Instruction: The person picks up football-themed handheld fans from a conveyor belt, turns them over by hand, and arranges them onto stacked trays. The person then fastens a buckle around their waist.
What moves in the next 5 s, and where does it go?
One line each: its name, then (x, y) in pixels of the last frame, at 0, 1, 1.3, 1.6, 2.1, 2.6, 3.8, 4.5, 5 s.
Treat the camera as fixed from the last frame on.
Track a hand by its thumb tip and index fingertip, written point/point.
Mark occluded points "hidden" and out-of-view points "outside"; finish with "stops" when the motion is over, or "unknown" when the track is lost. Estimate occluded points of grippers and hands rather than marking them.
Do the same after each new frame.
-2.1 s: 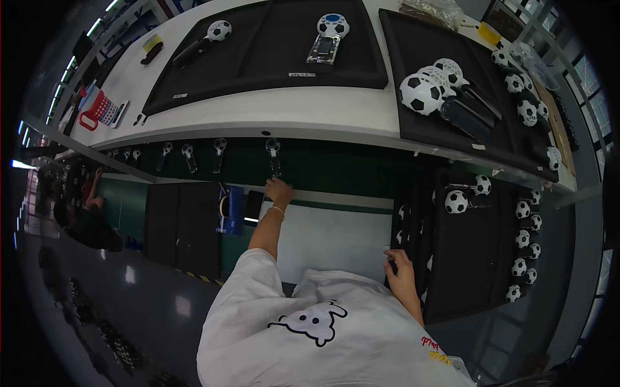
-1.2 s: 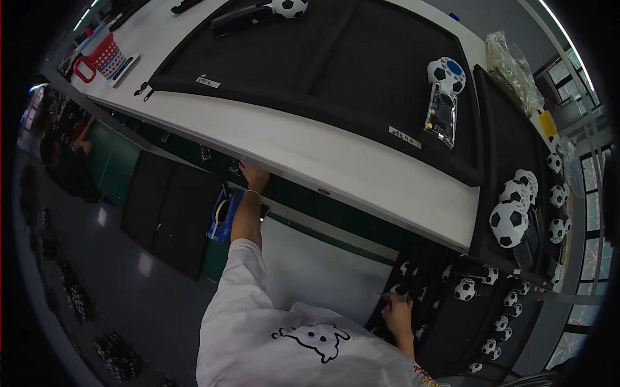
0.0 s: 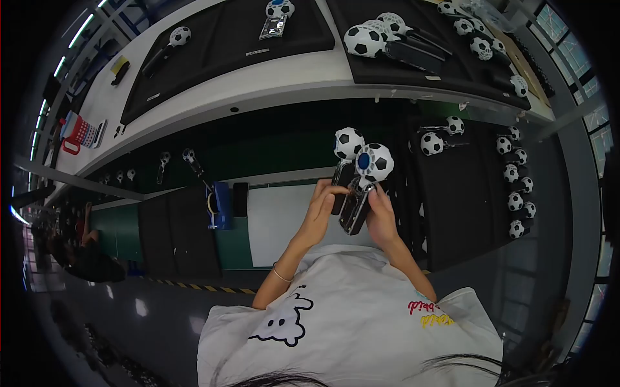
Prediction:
football-themed handheld fan: (365, 186) (389, 194) (390, 192) (401, 203) (419, 201) (424, 200) (448, 181) (449, 176) (449, 176)
football-themed handheld fan: (344, 164) (342, 193) (355, 205) (353, 210) (369, 209) (393, 199) (466, 159) stops
football-themed handheld fan: (193, 163) (193, 163) (193, 163) (193, 163) (193, 163) (193, 163) (193, 163) (193, 163) (247, 145)
left hand: (346, 206)/(344, 191) (336, 211)/(321, 184) (330, 209)/(346, 194) (324, 199)/(360, 206) (345, 189)/(371, 204) (372, 198)/(391, 186) (435, 171)/(447, 164) (278, 175)/(271, 169) (270, 150)/(258, 156)
right hand: (373, 189)/(358, 177) (382, 216)/(391, 190) (397, 211)/(392, 182) (425, 198)/(388, 203) (438, 197)/(414, 194) (441, 200)/(421, 190) (459, 185)/(458, 171) (368, 216)/(363, 206) (343, 178)/(339, 169)

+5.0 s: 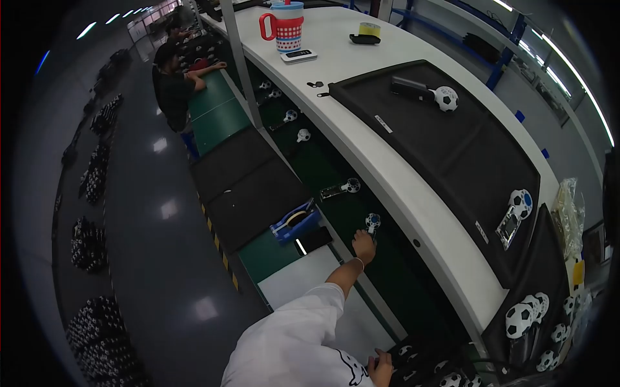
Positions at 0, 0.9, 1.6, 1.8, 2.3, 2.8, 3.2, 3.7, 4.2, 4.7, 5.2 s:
football-themed handheld fan: (372, 227) (371, 246) outside outside outside outside outside outside outside outside outside
football-themed handheld fan: (342, 189) (375, 239) (388, 343) (377, 360) outside outside outside outside outside stops
left hand: (375, 243)/(364, 235) (376, 267)/(376, 250) (367, 365)/(388, 324) (365, 381)/(384, 350) (366, 385)/outside outside outside outside outside (325, 316)/(333, 316) (299, 194)/(302, 187)
right hand: (389, 339)/(395, 330) (394, 336)/(405, 327) outside/(394, 370) outside/(390, 382) outside outside outside outside outside outside (335, 253)/(339, 246)

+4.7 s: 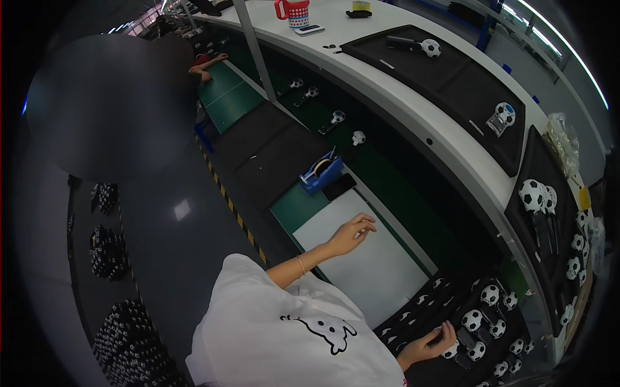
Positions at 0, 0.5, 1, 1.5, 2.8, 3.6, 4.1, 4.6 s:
football-themed handheld fan: (356, 141) (356, 141) (366, 144) (382, 150) (445, 378) outside outside outside
football-themed handheld fan: (333, 122) (333, 122) (336, 123) (340, 125) (424, 336) (448, 385) (449, 381) outside
left hand: (365, 233)/(372, 233) (322, 142)/(324, 137) (343, 142)/(338, 130) (335, 126)/(345, 125) (409, 356)/(427, 316) outside (465, 368)/outside outside
right hand: (440, 330)/(444, 324) (363, 183)/(365, 178) (355, 157)/(369, 156) (399, 160)/(380, 157) (433, 376)/(467, 361) outside outside/(452, 383) outside

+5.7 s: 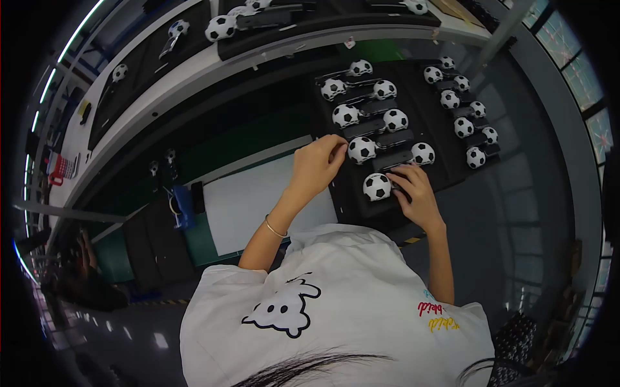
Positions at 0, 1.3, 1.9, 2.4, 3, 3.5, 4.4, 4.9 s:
football-themed handheld fan: (171, 162) (179, 165) (175, 149) (176, 163) (264, 186) (361, 219) (469, 116) (428, 84)
football-themed handheld fan: (155, 173) hidden (146, 163) (157, 181) (224, 192) (323, 181) (417, 95) (392, 81)
left hand: (346, 150)/(344, 147) (176, 177)/(168, 173) (158, 173)/(163, 172) (162, 190)/(174, 176) (223, 211)/(233, 181) (304, 185)/(331, 169) (431, 103)/(418, 106) (405, 144)/(404, 120)
right hand: (399, 191)/(393, 175) (186, 169)/(189, 160) (191, 157)/(193, 157) (215, 191)/(221, 172) (309, 214)/(314, 189) (353, 249)/(351, 221) (441, 115)/(455, 108) (418, 104)/(419, 96)

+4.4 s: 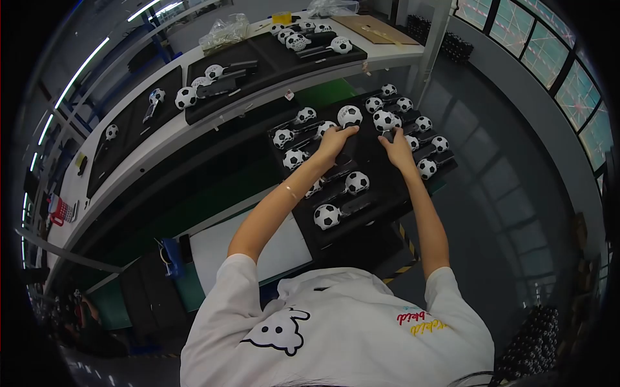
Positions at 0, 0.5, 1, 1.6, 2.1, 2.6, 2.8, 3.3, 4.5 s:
football-themed handheld fan: (388, 129) (358, 117) hidden hidden hidden hidden hidden hidden hidden
football-themed handheld fan: (348, 126) (334, 120) (334, 120) hidden hidden hidden hidden hidden hidden
left hand: (359, 129)/(353, 135) (332, 169)/(332, 149) (244, 346)/(238, 342) (223, 324)/(225, 322) (213, 322)/(214, 319) (219, 311)/(214, 306) (221, 307)/(215, 305) (217, 304)/(213, 304) (221, 347)/(222, 342)
right hand: (379, 138)/(393, 128) (360, 135)/(359, 127) (159, 102)/(140, 99) (244, 299)/(244, 299) (225, 304)/(225, 302) (233, 298)/(236, 293) (237, 295)/(239, 291) (241, 285)/(242, 278) (164, 153)/(168, 156)

